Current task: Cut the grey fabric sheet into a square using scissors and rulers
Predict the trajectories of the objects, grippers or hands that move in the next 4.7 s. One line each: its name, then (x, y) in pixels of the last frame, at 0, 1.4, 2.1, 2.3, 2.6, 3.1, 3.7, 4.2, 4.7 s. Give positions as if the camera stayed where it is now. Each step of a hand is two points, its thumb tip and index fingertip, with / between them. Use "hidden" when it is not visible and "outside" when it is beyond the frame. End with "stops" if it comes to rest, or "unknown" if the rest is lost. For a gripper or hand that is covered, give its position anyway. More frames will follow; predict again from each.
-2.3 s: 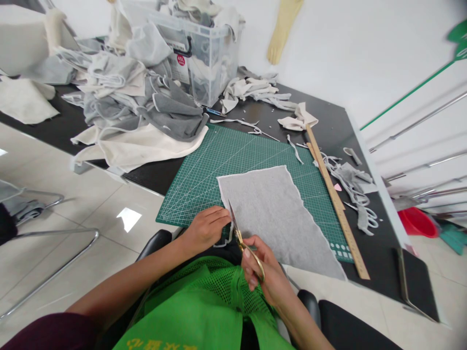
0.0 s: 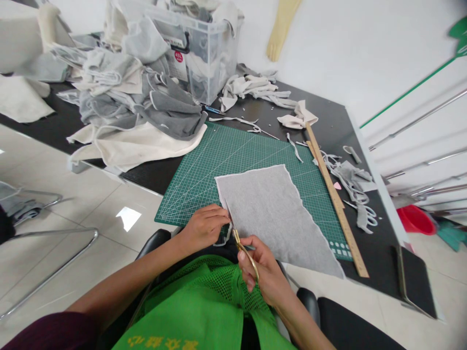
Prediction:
right hand: (238, 251)/(237, 248) (240, 249)/(240, 248) (239, 255)/(238, 252) (238, 259)/(238, 254) (238, 249)/(238, 248) (235, 247)/(236, 245) (234, 252)/(235, 247) (235, 241)/(238, 240) (233, 242)/(234, 241)

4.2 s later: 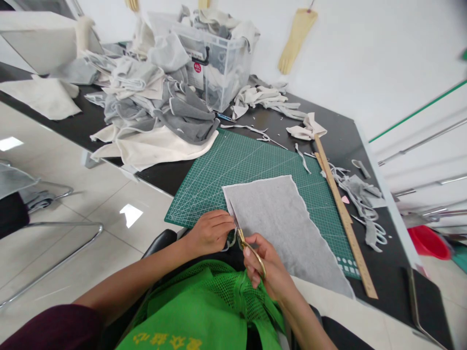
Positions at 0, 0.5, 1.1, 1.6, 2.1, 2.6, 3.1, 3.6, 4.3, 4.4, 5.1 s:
gold-handled scissors: (242, 237) (241, 236) (244, 244) (262, 274) (299, 236) (297, 244) (254, 266) (240, 246) (237, 243) (237, 243) (237, 240)
left hand: (228, 227)/(237, 230) (228, 227)/(237, 232) (228, 224)/(234, 226) (227, 215)/(233, 216) (234, 225)/(247, 216) (231, 224)/(241, 226) (223, 223)/(235, 226) (222, 224)/(234, 226) stops
right hand: (243, 247)/(245, 247) (241, 248)/(241, 248) (247, 261)/(246, 254) (289, 303)/(263, 281) (310, 246)/(296, 239) (314, 264)/(295, 248) (267, 290)/(254, 272) (242, 259)/(238, 253) (237, 258)/(235, 250) (237, 258)/(235, 251) (238, 250)/(235, 248)

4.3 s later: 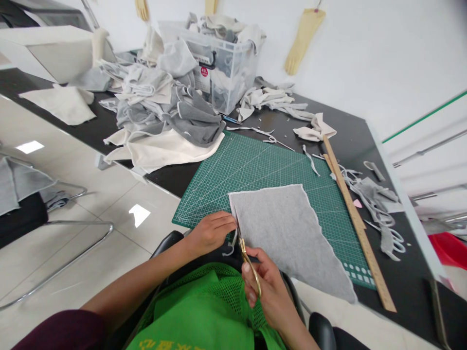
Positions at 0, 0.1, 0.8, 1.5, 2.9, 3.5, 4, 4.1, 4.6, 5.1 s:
right hand: (244, 262)/(241, 254) (243, 262)/(241, 254) (245, 254)/(241, 252) (248, 259)/(244, 256) (245, 264)/(241, 255) (243, 254)/(240, 250) (243, 252)/(240, 248) (244, 252)/(240, 248) (243, 254)/(241, 250) (245, 255)/(242, 251)

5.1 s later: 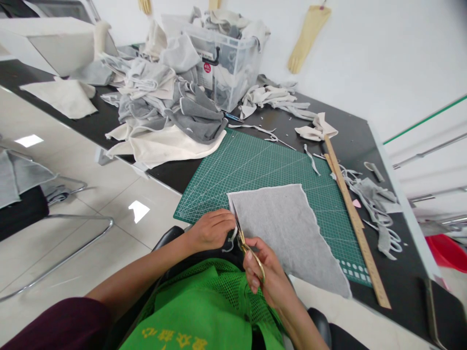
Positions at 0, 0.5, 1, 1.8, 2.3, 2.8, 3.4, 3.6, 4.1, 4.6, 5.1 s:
gold-handled scissors: (243, 239) (242, 240) (241, 234) (242, 236) (241, 236) (243, 237) (242, 232) stops
left hand: (228, 225)/(237, 229) (228, 226)/(237, 230) (229, 227)/(237, 232) (230, 228)/(237, 232) (231, 225)/(237, 226) (226, 220)/(236, 219) stops
right hand: (246, 251)/(242, 247) (242, 254)/(239, 247) (242, 243)/(240, 242) (240, 248)/(239, 243) (238, 250)/(238, 243) (242, 250)/(240, 243) (242, 243)/(240, 240) (239, 240)/(239, 240) (240, 239)/(239, 239) (238, 244)/(237, 241) (237, 245)/(237, 241)

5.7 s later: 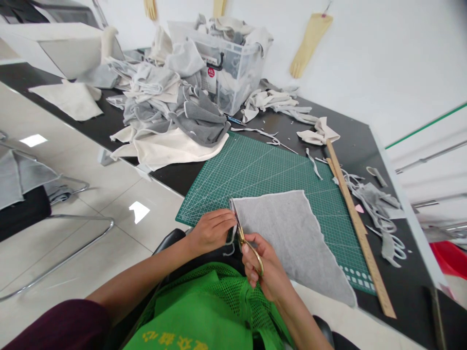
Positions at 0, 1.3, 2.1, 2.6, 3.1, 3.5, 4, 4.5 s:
gold-handled scissors: (242, 235) (241, 233) (239, 233) (239, 231) (240, 228) stops
right hand: (242, 243)/(241, 244) (243, 240)/(241, 241) (237, 246)/(239, 242) (240, 242)/(240, 240) (242, 235)/(241, 236) (240, 232)/(240, 233) (240, 233)/(240, 234) (234, 242)/(237, 237)

